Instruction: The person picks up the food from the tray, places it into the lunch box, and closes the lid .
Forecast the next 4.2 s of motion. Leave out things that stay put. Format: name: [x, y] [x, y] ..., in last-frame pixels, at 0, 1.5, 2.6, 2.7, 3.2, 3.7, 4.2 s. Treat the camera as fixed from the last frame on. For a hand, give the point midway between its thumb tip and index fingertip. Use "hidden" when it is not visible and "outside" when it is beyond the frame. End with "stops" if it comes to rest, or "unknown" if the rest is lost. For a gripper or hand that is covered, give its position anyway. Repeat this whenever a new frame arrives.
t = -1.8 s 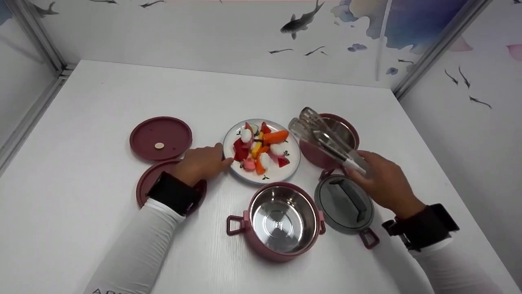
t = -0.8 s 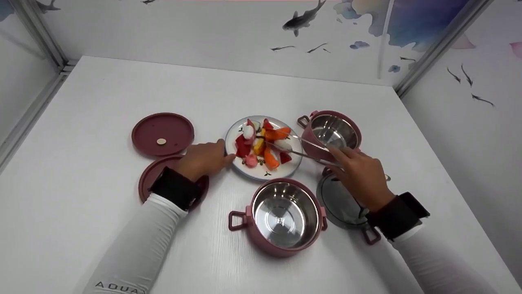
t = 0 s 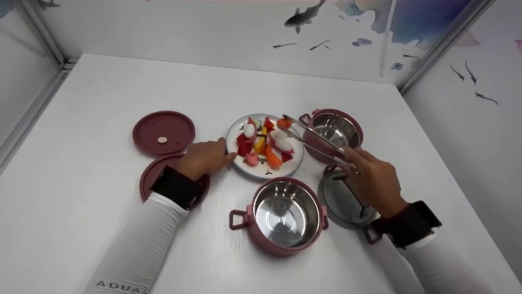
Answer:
metal tongs: [316, 143] [365, 150] [317, 154] [317, 155] [316, 156] [325, 151] [367, 142]
orange salmon sushi: [284, 124] [323, 128] stops
pink and white octopus sushi: [281, 143] [281, 143] [281, 143] [281, 143] [282, 145] [289, 135] [333, 121]
right hand: [343, 159] [387, 164] [342, 170] [341, 170] [339, 170] [348, 168] [390, 162]

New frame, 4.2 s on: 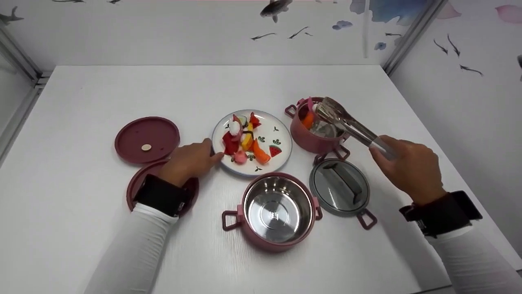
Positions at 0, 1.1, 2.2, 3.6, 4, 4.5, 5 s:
metal tongs: [354, 128] [332, 131] [289, 130] [368, 129] [362, 128] [312, 152] [299, 158]
pink and white octopus sushi: [317, 110] hidden hidden [324, 128] stops
small red sushi piece: [254, 120] [254, 120] [254, 119] [335, 111] [335, 129] stops
right hand: [378, 146] [353, 145] [308, 142] [390, 146] [383, 146] [337, 165] [320, 173]

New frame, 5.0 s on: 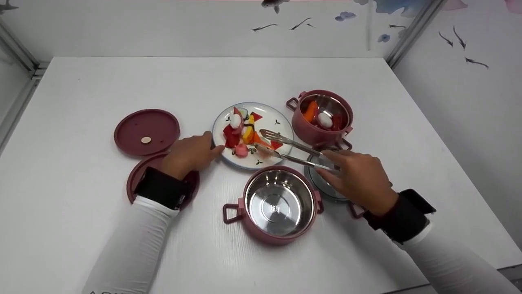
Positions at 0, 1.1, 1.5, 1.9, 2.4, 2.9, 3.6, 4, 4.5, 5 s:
metal tongs: [300, 151] [340, 133] [360, 133] [362, 134] [325, 138] [283, 154] [282, 154] [307, 166] [313, 199] [318, 191]
orange salmon sushi: [263, 145] [300, 109] [322, 110] [318, 121] stops
small round pink sushi: [241, 150] [241, 150] [241, 150] [241, 150] [241, 150] [241, 150] [242, 148] [260, 151] [265, 185] [262, 197]
right hand: [322, 166] [364, 151] [384, 150] [383, 151] [349, 155] [308, 165] [305, 164] [336, 181] [342, 210] [346, 200]

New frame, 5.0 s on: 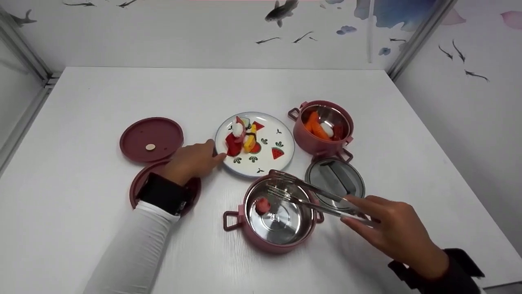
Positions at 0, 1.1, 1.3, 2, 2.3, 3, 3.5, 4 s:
metal tongs: [318, 200] [285, 147] [286, 146] [288, 143] [290, 144] [318, 164] [327, 211] [329, 212]
yellow egg sushi: [250, 139] [250, 139] [252, 136] [256, 128] [258, 129] [272, 139] [277, 186] [281, 190]
right hand: [346, 210] [306, 155] [311, 155] [311, 160] [312, 162] [345, 181] [361, 226] [364, 227]

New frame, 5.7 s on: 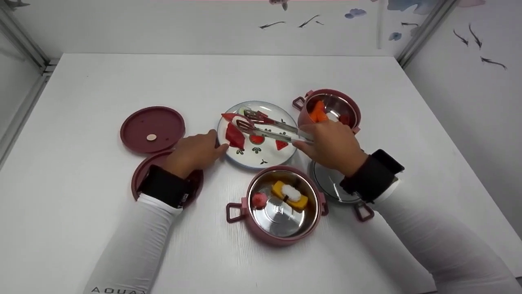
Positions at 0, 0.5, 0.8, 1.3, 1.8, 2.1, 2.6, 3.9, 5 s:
metal tongs: [276, 130] [278, 132] [288, 133] [322, 172] [337, 211] [337, 207] [315, 163] [276, 120] [308, 152]
pink shrimp sushi with white rice: [241, 122] [242, 124] [249, 122] [270, 151] [279, 190] [277, 204] stops
cucumber maki roll: [245, 112] [245, 112] [245, 112] [245, 112] [245, 112] [245, 112] [245, 112] [245, 112] [259, 134]
right hand: [298, 141] [300, 145] [312, 150] [354, 189] [367, 227] [367, 222] [343, 178] [297, 133] [336, 167]

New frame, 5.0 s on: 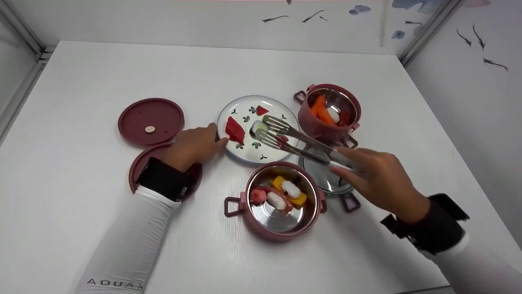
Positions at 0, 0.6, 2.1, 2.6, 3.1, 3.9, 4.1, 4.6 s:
metal tongs: [308, 148] [331, 214] [276, 137] [269, 137] [274, 136] [328, 199] [337, 217] [335, 209]
cucumber maki roll: [259, 129] [275, 205] [260, 209] stops
red tuna sushi: [235, 131] [235, 131] [235, 131] [235, 131] [237, 127] [273, 176] [279, 196] [275, 224]
right hand: [337, 164] [364, 222] [300, 154] [293, 152] [297, 153] [360, 215] [367, 231] [366, 224]

